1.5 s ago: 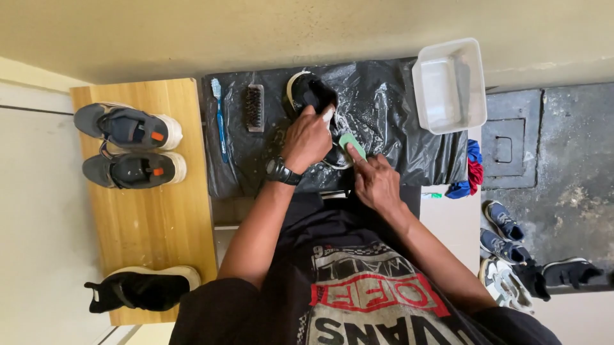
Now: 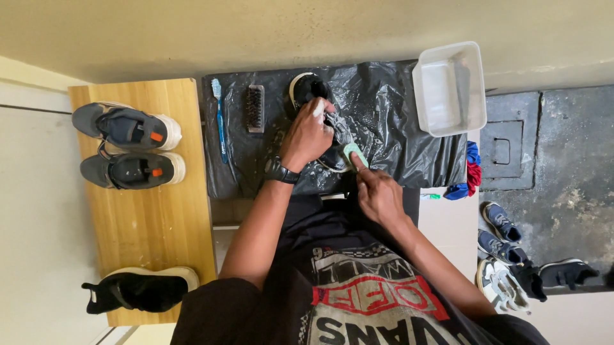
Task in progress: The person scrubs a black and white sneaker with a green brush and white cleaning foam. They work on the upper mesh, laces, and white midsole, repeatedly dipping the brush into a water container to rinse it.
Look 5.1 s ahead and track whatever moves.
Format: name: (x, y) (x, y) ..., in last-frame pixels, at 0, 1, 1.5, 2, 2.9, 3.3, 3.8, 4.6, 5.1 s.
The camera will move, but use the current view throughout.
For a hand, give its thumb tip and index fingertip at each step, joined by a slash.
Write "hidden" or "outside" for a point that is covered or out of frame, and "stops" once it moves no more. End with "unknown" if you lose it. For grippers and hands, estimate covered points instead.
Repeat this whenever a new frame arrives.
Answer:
green scrub brush: (356, 158) (324, 78) (348, 120) (324, 92) (346, 117) (327, 94) (326, 81) (334, 96) (321, 71)
left hand: (325, 129)/(331, 112) (325, 131)/(325, 116) stops
right hand: (365, 186)/(355, 157) (329, 93)/(324, 80) (352, 140)/(349, 130) (330, 108)/(327, 96) (355, 132)/(350, 122) (331, 112)/(328, 99) (329, 99)/(330, 89) (338, 112)/(338, 107) (331, 83)/(329, 80)

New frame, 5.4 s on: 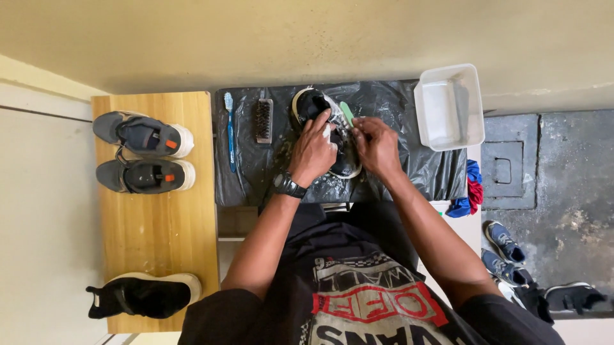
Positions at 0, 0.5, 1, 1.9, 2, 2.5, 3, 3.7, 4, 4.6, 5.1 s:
green scrub brush: (347, 116) (358, 146) (348, 107) (360, 183) (357, 180) (351, 157) (355, 171) (355, 171) (353, 147) (359, 191) (357, 182)
right hand: (353, 132)/(352, 129) (365, 163)/(363, 155) (355, 126)/(351, 115) (367, 203)/(363, 191) (364, 201)/(359, 188) (355, 176)/(350, 164) (363, 190)/(359, 179) (359, 191)/(357, 178) (356, 169)/(355, 157) (364, 209)/(362, 197) (358, 199)/(357, 189)

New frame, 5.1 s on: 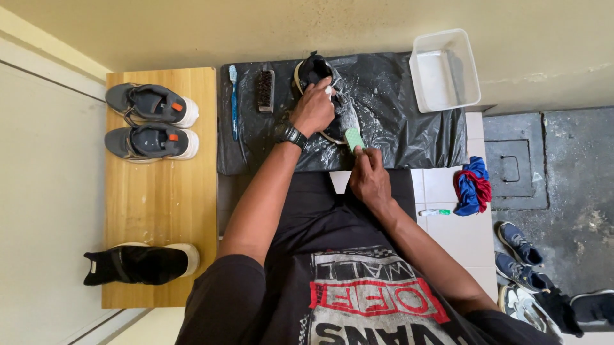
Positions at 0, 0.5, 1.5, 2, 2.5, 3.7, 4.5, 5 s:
green scrub brush: (355, 142) (352, 114) (351, 135) (350, 124) (359, 158) (356, 143) (353, 130) (350, 128)
right hand: (357, 160)/(355, 148) (355, 136)/(351, 124) (353, 157)/(351, 144) (353, 149)/(351, 132) (364, 179)/(361, 169) (359, 165)/(357, 153) (355, 152)/(352, 141) (353, 150)/(350, 141)

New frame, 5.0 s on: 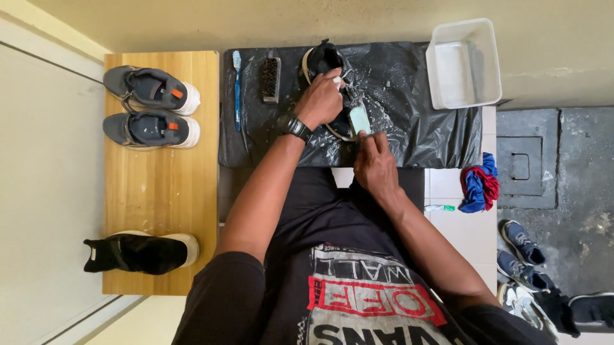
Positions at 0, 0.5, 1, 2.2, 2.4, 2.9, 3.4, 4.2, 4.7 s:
green scrub brush: (360, 123) (366, 136) (355, 105) (355, 108) (354, 104) (365, 135) (356, 98) (381, 142) (468, 56)
left hand: (341, 94)/(343, 89) (339, 91)/(343, 88) (340, 89)/(345, 82) (334, 91)/(341, 88) (335, 90)/(342, 87) (336, 89)/(342, 87) (336, 90)/(341, 86) (340, 90)/(344, 92) (356, 75)/(339, 58)
right hand: (362, 146)/(358, 137) (370, 160)/(366, 147) (353, 123)/(354, 118) (352, 131)/(353, 124) (351, 122)/(353, 118) (369, 150)/(367, 150) (359, 116)/(356, 108) (391, 157)/(388, 151) (473, 77)/(469, 65)

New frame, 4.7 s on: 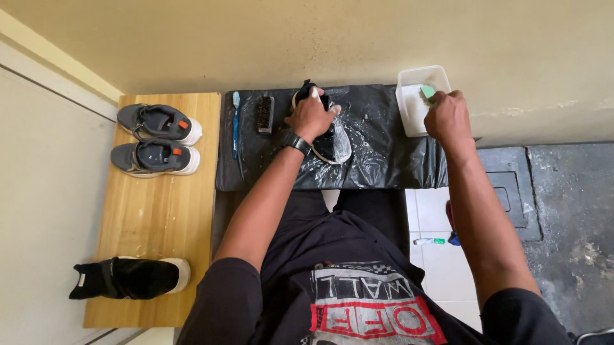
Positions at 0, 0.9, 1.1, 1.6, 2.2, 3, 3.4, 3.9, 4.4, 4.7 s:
black sneaker with white sole: (323, 125) (315, 105) (329, 119) (335, 124) (331, 119) (337, 117) (341, 108) (339, 109) (341, 116) (344, 113)
green scrub brush: (430, 95) (419, 91) (391, 105) (350, 129) (351, 125) (357, 143) (349, 139) (352, 140) (357, 137) (349, 144)
left hand: (337, 107)/(321, 95) (306, 99)/(308, 97) (327, 110)/(324, 105) (332, 114)/(326, 89) (331, 158)/(313, 136) (348, 141)/(336, 124) (346, 132)/(337, 118) (341, 135)/(336, 122) (345, 139)/(338, 132) (350, 137)/(342, 133)
right hand: (436, 111)/(431, 102) (424, 109)/(421, 96) (397, 123)/(395, 110) (362, 146)/(353, 136) (367, 138)/(356, 129) (363, 148)/(359, 134) (345, 146)/(337, 145) (352, 145)/(345, 142) (360, 141)/(358, 138) (348, 150)/(339, 149)

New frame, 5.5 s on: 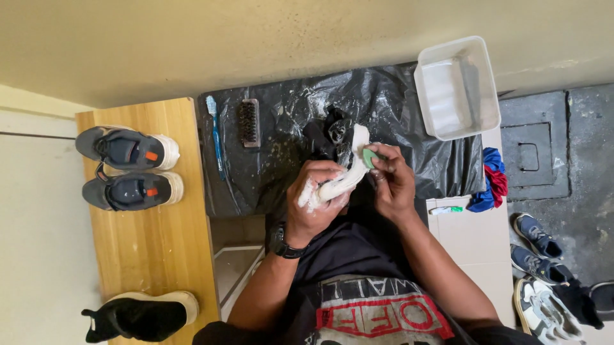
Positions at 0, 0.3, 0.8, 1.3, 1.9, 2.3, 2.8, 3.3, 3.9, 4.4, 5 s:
black sneaker with white sole: (345, 158) (345, 154) (345, 148) (342, 157) (346, 151) (345, 152) (341, 161) (342, 151) (337, 155) (333, 159) (337, 151)
green scrub brush: (369, 158) (366, 170) (340, 195) (368, 150) (337, 198) (354, 191) (366, 153) (347, 193) (356, 176) (358, 153) (316, 204)
left hand: (351, 183)/(339, 177) (354, 180)/(339, 178) (361, 195)/(346, 178) (353, 184)/(337, 182) (360, 185)/(349, 179) (354, 183)/(344, 182) (352, 185)/(336, 184) (355, 185)/(344, 180) (346, 180)/(334, 177) (346, 181)/(324, 178) (332, 218)/(338, 176)
right hand: (372, 165)/(375, 167) (368, 176)/(369, 177) (346, 209)/(326, 212) (371, 156)/(375, 161) (333, 213)/(323, 213) (355, 198)/(345, 200) (372, 159)/(379, 167) (349, 201)/(340, 203) (357, 180)/(356, 186) (363, 158)/(370, 168) (309, 216)/(309, 224)

